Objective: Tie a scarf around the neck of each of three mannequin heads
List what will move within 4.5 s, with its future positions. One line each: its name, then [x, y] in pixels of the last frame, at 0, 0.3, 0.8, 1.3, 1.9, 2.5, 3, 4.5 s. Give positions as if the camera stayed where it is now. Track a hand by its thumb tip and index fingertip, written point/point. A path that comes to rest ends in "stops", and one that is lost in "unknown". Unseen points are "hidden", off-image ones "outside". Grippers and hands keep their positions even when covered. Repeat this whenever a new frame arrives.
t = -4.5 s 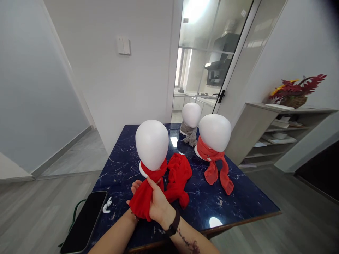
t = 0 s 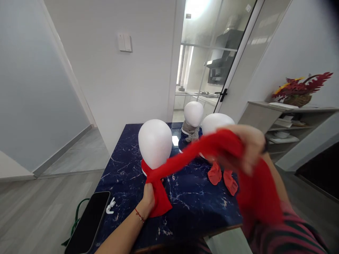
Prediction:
bright red scarf: [177, 164] [143, 150] [156, 180] [165, 174] [160, 180] [154, 190] [155, 186] [161, 187]
left hand: [155, 174]/[160, 175] [153, 172]/[160, 174] [157, 171]/[161, 173] [155, 171]/[161, 171] [161, 177]/[160, 175] [146, 186]/[152, 184] [151, 192]/[154, 183] [155, 199]/[160, 192]

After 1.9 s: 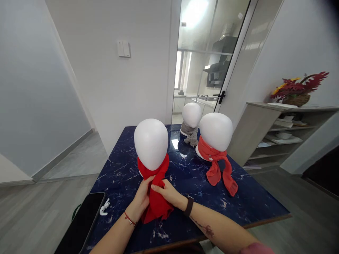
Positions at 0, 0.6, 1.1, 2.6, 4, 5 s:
bright red scarf: [156, 180] [149, 190] [151, 187] [157, 186] [155, 181] [155, 180]
left hand: [157, 177]/[156, 175] [141, 185]/[148, 184] [147, 192]/[150, 184] [150, 199]/[155, 192] [156, 185]/[155, 177] [155, 189]/[150, 182]
right hand: [152, 186]/[153, 189] [157, 184]/[162, 191] [154, 189]/[156, 194] [162, 195]/[159, 196] unknown

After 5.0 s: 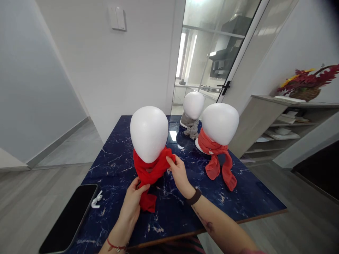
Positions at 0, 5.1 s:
bright red scarf: [151, 174] [262, 198]
left hand: [152, 182]/[146, 175] [210, 183]/[215, 180]

